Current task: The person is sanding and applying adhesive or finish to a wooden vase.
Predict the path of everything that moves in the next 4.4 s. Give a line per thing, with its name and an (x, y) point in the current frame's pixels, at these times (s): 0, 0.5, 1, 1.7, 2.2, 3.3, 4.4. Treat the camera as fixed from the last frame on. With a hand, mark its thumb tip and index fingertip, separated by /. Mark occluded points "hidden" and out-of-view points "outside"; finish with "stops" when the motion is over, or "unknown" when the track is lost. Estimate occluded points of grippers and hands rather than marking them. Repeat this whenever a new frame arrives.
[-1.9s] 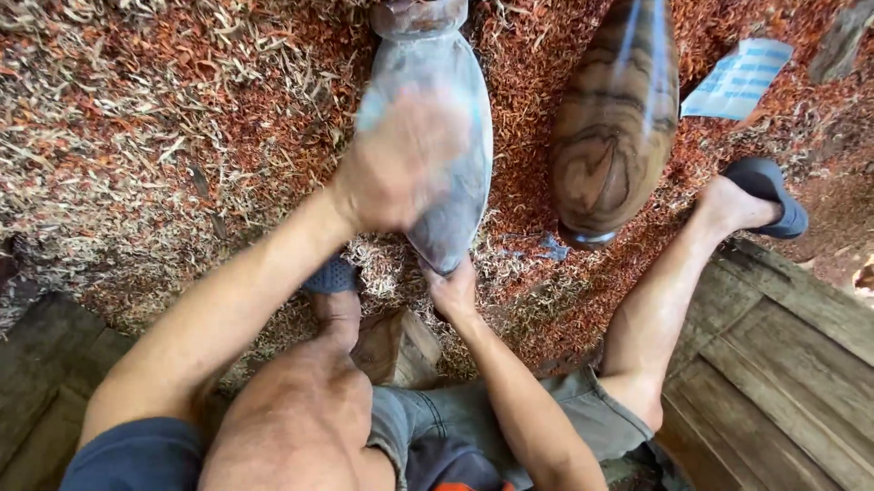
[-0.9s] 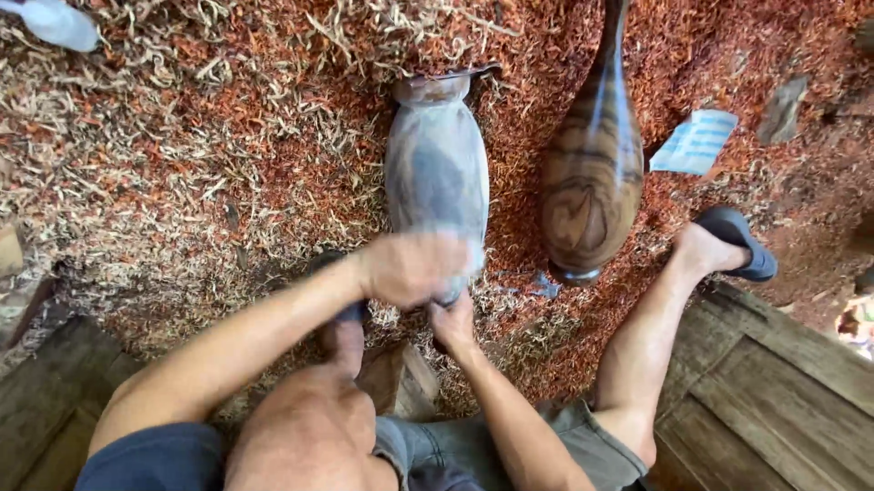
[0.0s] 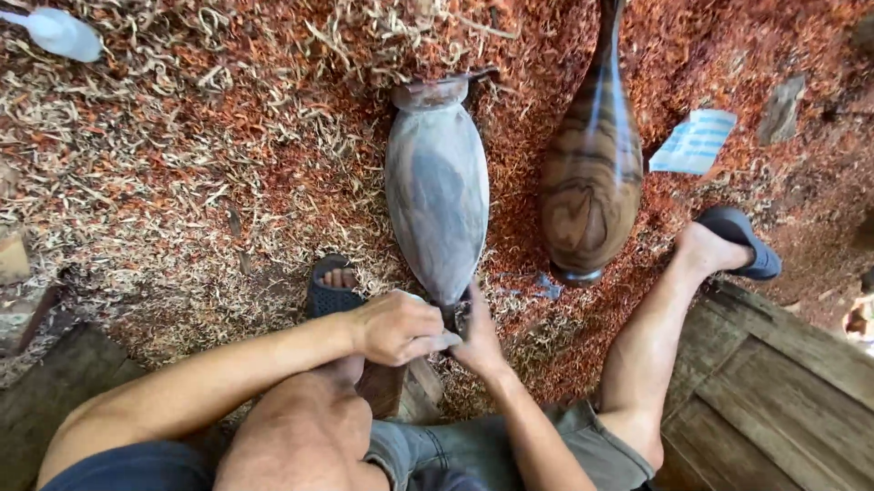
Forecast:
dusty gray wooden vase: (437, 198) (437, 198) (437, 198) (439, 185) (440, 185) (440, 187) (428, 172)
small folded sandpaper: (442, 340) (491, 251) (482, 233) (490, 206) (490, 203) (489, 203) (456, 172)
plastic glue bottle with nozzle: (61, 34) (61, 34) (105, 105) (379, 217) (391, 216) (359, 210) (296, 198)
left hand: (442, 349)/(439, 342) (198, 109)/(132, 91) (146, 129)/(126, 110) (390, 232)/(373, 192) (399, 232)/(384, 193) (376, 221)/(354, 188) (324, 213)/(290, 183)
right hand: (440, 326)/(469, 278) (496, 258)/(513, 226) (469, 239)/(496, 212) (483, 242)/(491, 204) (482, 237)/(493, 203) (479, 238)/(493, 202) (421, 220)/(419, 184)

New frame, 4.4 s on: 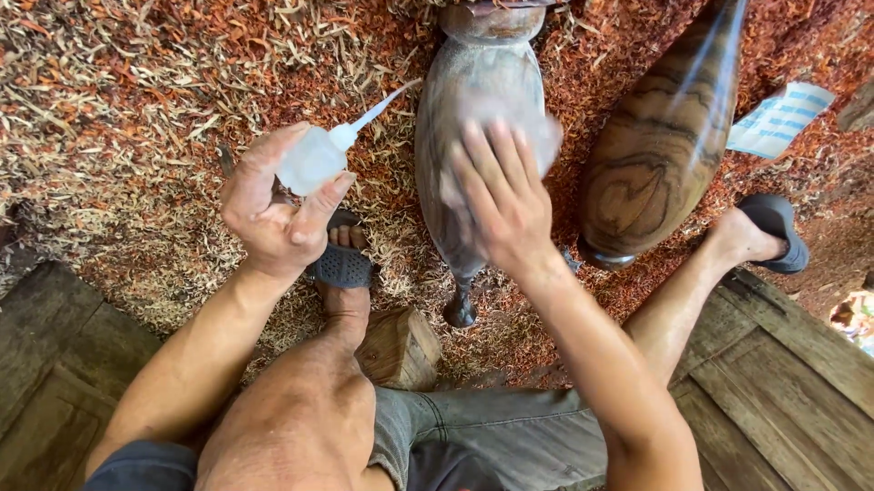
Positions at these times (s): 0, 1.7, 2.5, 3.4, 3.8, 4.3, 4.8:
dusty gray wooden vase: (464, 120) (464, 120) (417, 153) (409, 152) (416, 151) (412, 141) (433, 140)
small folded sandpaper: (505, 134) (526, 221) (530, 116) (488, 138) (515, 85) (463, 169) (461, 198)
plastic glue bottle with nozzle: (311, 160) hidden outside stops
left hand: (340, 175)/(298, 131) (233, 92)/(216, 77) (388, 310)/(376, 296) (345, 284)/(343, 279) (348, 283)/(349, 265) (356, 288)/(351, 285) (373, 284)/(367, 276)
right hand: (453, 188)/(457, 145) (511, 244)/(537, 183) (518, 154)/(521, 98) (454, 188)/(446, 160) (458, 167)/(452, 145) (472, 183)/(479, 144) (452, 202)/(456, 163)

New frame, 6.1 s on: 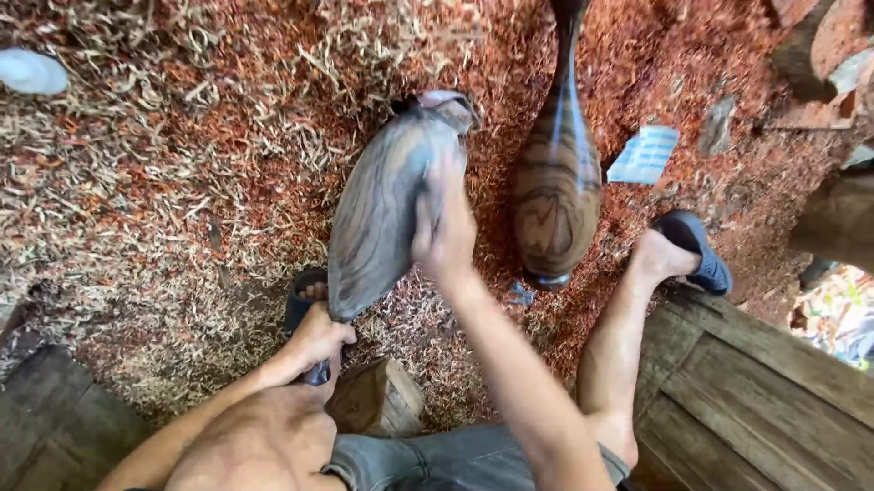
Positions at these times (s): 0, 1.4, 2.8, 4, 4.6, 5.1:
small folded sandpaper: (437, 157) (452, 144) (427, 167) (433, 213) (440, 231) (448, 158)
left hand: (352, 335)/(346, 333) (351, 328)/(350, 314) (354, 335)/(350, 322) (398, 334)/(389, 330) (401, 315)/(390, 316) (399, 318)/(391, 314)
right hand: (419, 215)/(425, 181) (428, 196)/(427, 164) (415, 218)/(423, 181) (431, 224)/(441, 187) (439, 235)/(454, 200) (436, 206)/(452, 172)

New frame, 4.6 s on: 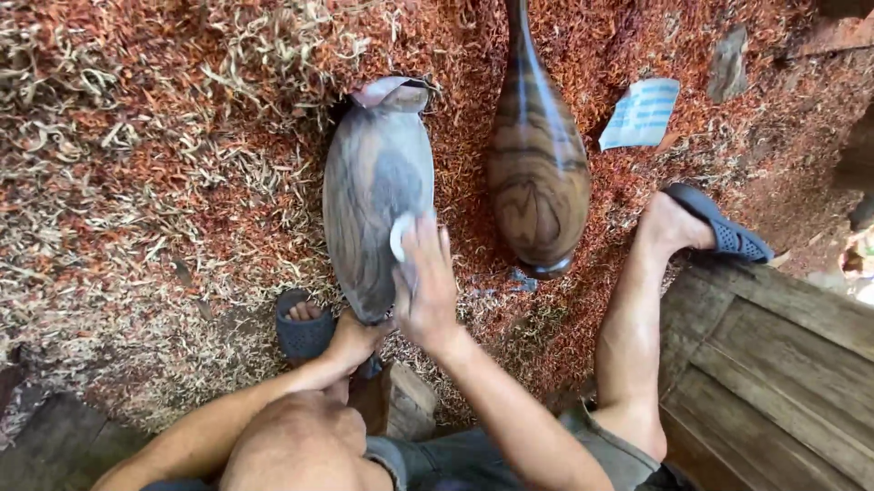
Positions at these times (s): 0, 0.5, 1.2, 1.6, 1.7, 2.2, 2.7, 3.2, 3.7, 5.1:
small folded sandpaper: (404, 239) (399, 158) (407, 201) (395, 180) (404, 140) (414, 230) (399, 136) (370, 243) (394, 120) (387, 157)
left hand: (396, 318)/(385, 320) (396, 321)/(388, 318) (395, 318)/(385, 318) (395, 320)/(384, 305) (396, 319)/(386, 305) (397, 317)/(389, 295) (396, 318)/(388, 311) (394, 316)/(384, 315) (395, 320)/(388, 305) (392, 320)/(381, 322)
right hand: (406, 242)/(412, 204) (396, 212)/(404, 174) (417, 220)/(407, 190) (411, 219)/(399, 191) (409, 221)/(397, 193) (422, 230)/(411, 203) (399, 204)/(391, 163) (371, 245)/(355, 213) (365, 196)/(353, 168) (380, 212)/(377, 174)

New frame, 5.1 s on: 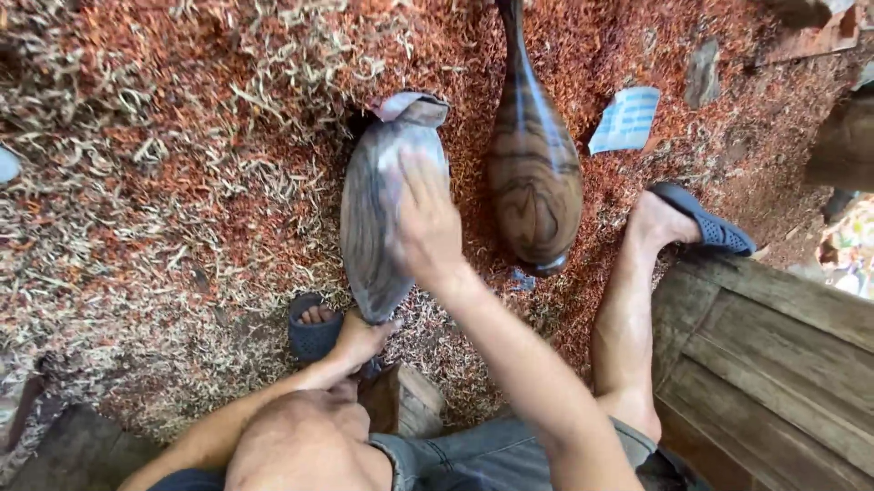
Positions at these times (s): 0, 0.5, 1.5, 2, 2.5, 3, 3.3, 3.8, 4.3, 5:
dusty gray wooden vase: (380, 215) (384, 210) (379, 208) (375, 213) (377, 205) (360, 208) (362, 205) (370, 211) stops
small folded sandpaper: (399, 164) (400, 195) (390, 210) (411, 144) (397, 241) (401, 157) (398, 174) (403, 203) (400, 184) (385, 208)
right hand: (393, 215)/(391, 180) (400, 228)/(398, 192) (386, 219)/(388, 190) (408, 215)/(407, 178) (406, 240)/(401, 213) (401, 211)/(400, 180) (402, 219)/(399, 187) (405, 224)/(404, 194) (402, 218)/(401, 189) (396, 239)/(385, 210)

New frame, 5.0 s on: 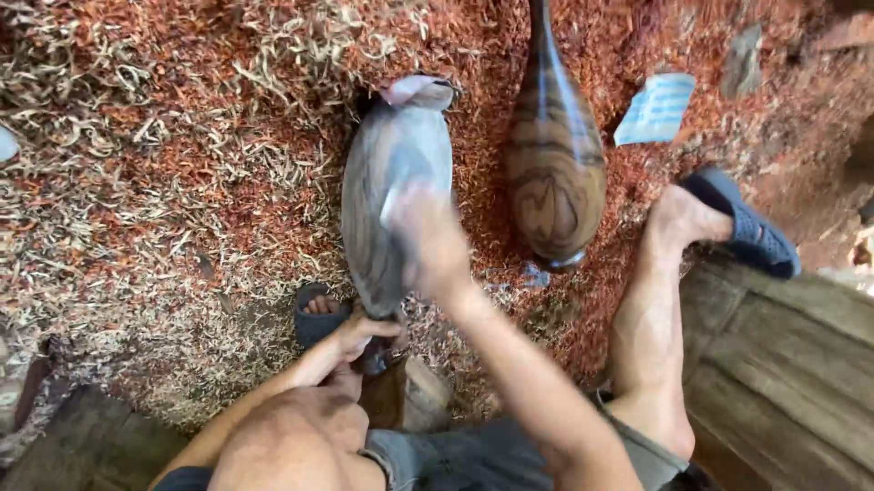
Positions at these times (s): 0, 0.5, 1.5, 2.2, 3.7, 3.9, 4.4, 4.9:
dusty gray wooden vase: (386, 202) (369, 207) (365, 217) (392, 283) (393, 271) (386, 263) (397, 260) (402, 263)
small folded sandpaper: (397, 205) (403, 204) (445, 130) (390, 307) (402, 186) (410, 302) (416, 270) (433, 256)
left hand: (398, 326)/(399, 320) (375, 327)/(368, 335) (308, 454)/(281, 368) (391, 469)/(357, 410) (434, 414)/(395, 379) (429, 406)/(391, 385) (485, 365)/(479, 284) (438, 290)/(446, 261)
right hand: (407, 237)/(397, 207) (398, 260)/(381, 227) (440, 154)/(440, 119) (385, 322)/(372, 295) (419, 243)/(404, 222) (421, 293)/(407, 265) (425, 327)/(411, 293) (414, 405)/(405, 403)

